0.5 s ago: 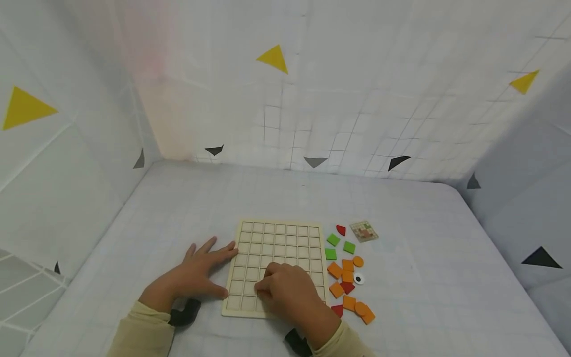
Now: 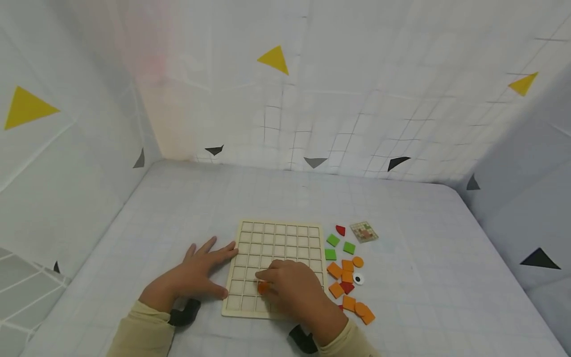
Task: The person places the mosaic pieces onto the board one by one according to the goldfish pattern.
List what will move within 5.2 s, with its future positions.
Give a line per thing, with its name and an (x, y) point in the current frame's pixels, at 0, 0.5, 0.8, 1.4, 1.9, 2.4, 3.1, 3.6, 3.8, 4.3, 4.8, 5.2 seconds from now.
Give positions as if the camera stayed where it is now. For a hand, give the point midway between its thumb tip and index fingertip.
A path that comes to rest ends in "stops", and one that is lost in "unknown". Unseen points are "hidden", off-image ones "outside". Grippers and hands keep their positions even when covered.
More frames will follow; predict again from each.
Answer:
orange round tile: (263, 288) (262, 288) (249, 292) (248, 287) stops
right hand: (263, 287) (260, 287) (251, 293) (254, 295) (294, 294) (338, 309) (337, 320) (341, 317) (341, 315) (341, 309) (339, 305) (335, 298)

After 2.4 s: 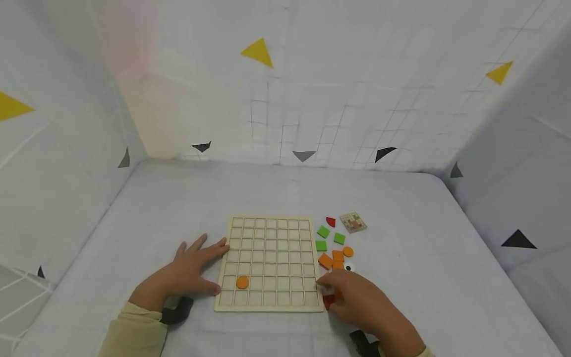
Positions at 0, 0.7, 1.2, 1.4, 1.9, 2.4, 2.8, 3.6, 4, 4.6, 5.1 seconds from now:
red quarter-circle tile: (327, 300) (328, 300) (330, 298) (331, 297) (332, 293) hidden hidden (266, 284) (244, 301) (245, 318) (243, 320)
right hand: (329, 299) (329, 310) (333, 306) (333, 305) (332, 299) (331, 295) (326, 289) (276, 290) (253, 298) (250, 314) (248, 323)

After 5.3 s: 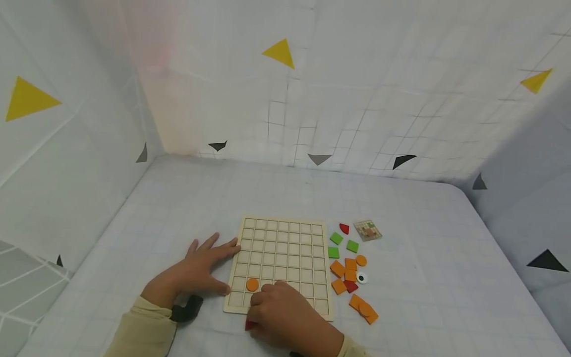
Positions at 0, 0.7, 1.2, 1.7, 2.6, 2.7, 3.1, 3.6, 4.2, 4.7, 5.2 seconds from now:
red quarter-circle tile: (250, 324) hidden hidden hidden (263, 287) stops
right hand: (255, 329) (252, 340) (248, 345) (253, 337) (266, 290) (266, 291) (266, 304) (258, 306) (273, 285) (342, 273) (341, 269)

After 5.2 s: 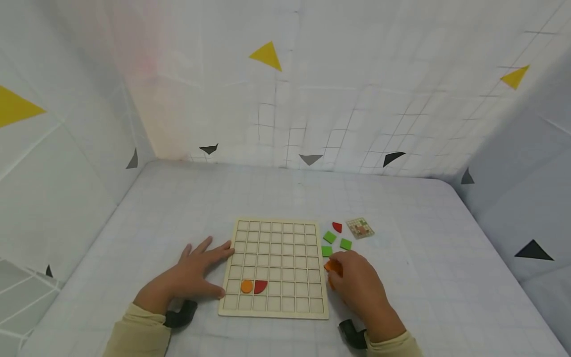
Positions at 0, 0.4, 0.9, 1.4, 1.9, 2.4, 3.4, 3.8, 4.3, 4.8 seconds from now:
orange square tile: (330, 266) (311, 272) (284, 282) (273, 289) stops
right hand: (334, 267) (314, 276) (285, 284) (276, 292) (276, 292) (280, 287) (334, 282) (340, 287) (340, 288) (326, 286)

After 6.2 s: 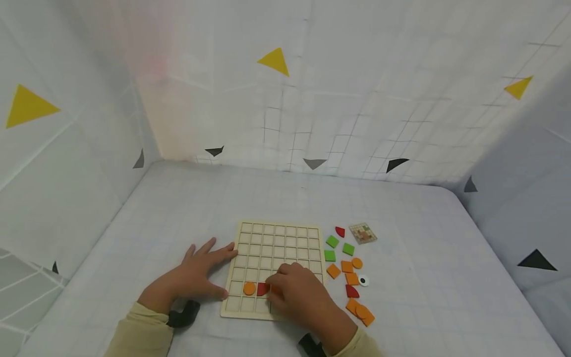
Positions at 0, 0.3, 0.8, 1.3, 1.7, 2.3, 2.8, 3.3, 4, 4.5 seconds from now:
red quarter-circle tile: (352, 292) (352, 292) (352, 292) (352, 292) (352, 292) (352, 292) (352, 292) (350, 296) (346, 294) (303, 295)
right hand: (274, 293) (268, 295) (265, 291) (270, 285) (308, 273) (358, 281) (355, 295) (354, 297) (347, 300) (308, 299)

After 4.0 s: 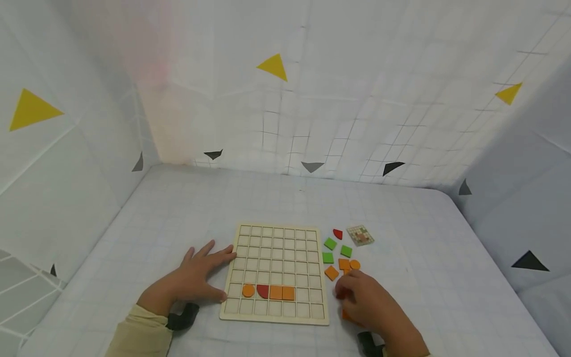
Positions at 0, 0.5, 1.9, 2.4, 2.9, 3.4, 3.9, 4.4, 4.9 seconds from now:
red quarter-circle tile: (344, 295) (302, 296) (302, 293) (302, 293) (302, 293) (302, 293) (302, 293) (302, 293) hidden
orange round tile: (359, 312) (359, 312) (359, 312) (359, 312) (363, 314) (362, 307) (359, 302) (357, 301) (300, 278)
right hand: (344, 300) (307, 299) (331, 291) (357, 310) (361, 320) (362, 314) (356, 305) (352, 305) (301, 280)

